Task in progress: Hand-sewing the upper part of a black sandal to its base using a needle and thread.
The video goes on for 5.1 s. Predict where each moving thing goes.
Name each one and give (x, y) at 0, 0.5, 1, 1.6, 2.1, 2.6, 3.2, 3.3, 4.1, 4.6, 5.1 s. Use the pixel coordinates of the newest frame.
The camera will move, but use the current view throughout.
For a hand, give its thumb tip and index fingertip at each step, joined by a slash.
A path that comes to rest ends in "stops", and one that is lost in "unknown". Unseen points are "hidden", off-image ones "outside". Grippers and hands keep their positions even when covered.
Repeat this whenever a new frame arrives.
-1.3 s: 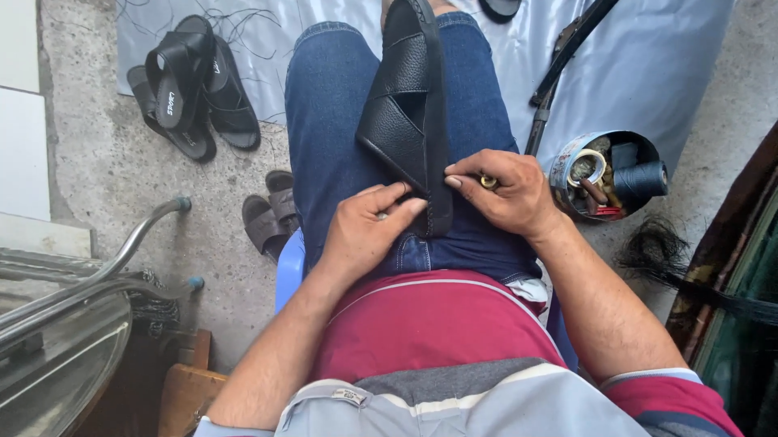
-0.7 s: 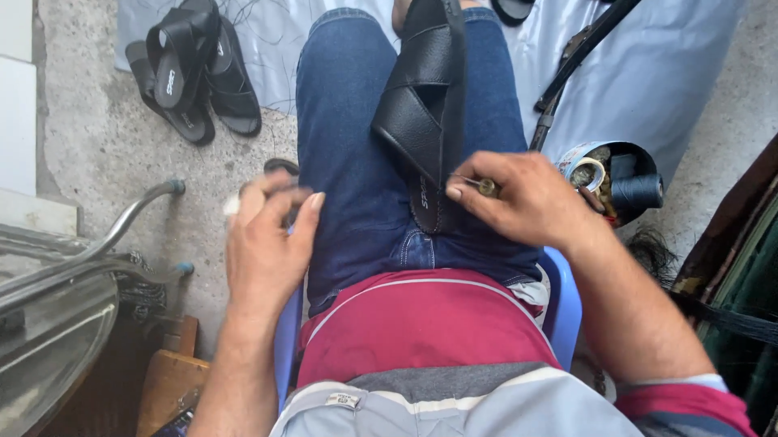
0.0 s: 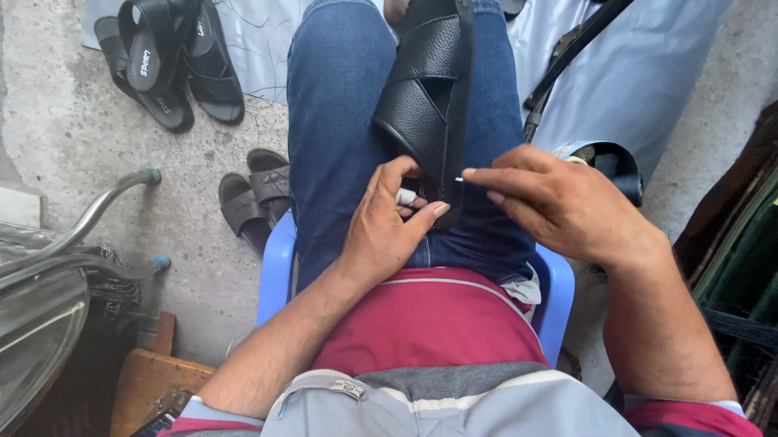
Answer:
sewing awl with brass collar: (477, 181) (469, 181) (470, 183) hidden hidden hidden hidden hidden (496, 190) (509, 191) (505, 188)
left hand: (442, 210)/(424, 175) (443, 209)/(429, 172) (443, 209)/(430, 173) (448, 207)/(439, 170) (449, 200)/(447, 161) (405, 217)/(413, 206) (425, 194)/(411, 176) (434, 198)/(427, 184) (440, 191)/(444, 184) (439, 212)/(441, 205) (418, 213)/(424, 191)
right hand: (501, 198)/(466, 176) (489, 192)/(450, 175) (488, 191)/(451, 174) (484, 189)/(455, 174) (476, 192)/(457, 178) (472, 195)/(459, 184) (467, 187)/(455, 175) (464, 188)/(451, 176) (461, 199)/(449, 178) (472, 213)/(477, 213) (649, 149)/(638, 108)

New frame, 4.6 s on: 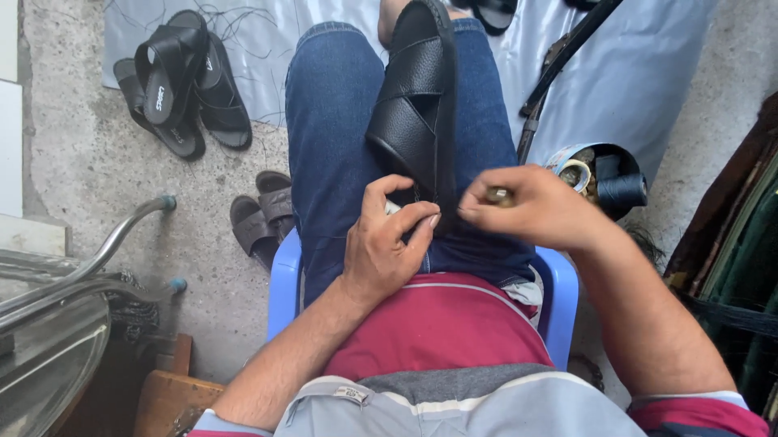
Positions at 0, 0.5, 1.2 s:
left hand: (431, 219)/(433, 213) (411, 221)/(416, 200) (427, 237)/(405, 181)
right hand: (463, 218)/(468, 219) (631, 148)/(615, 111) (452, 188)/(447, 177)

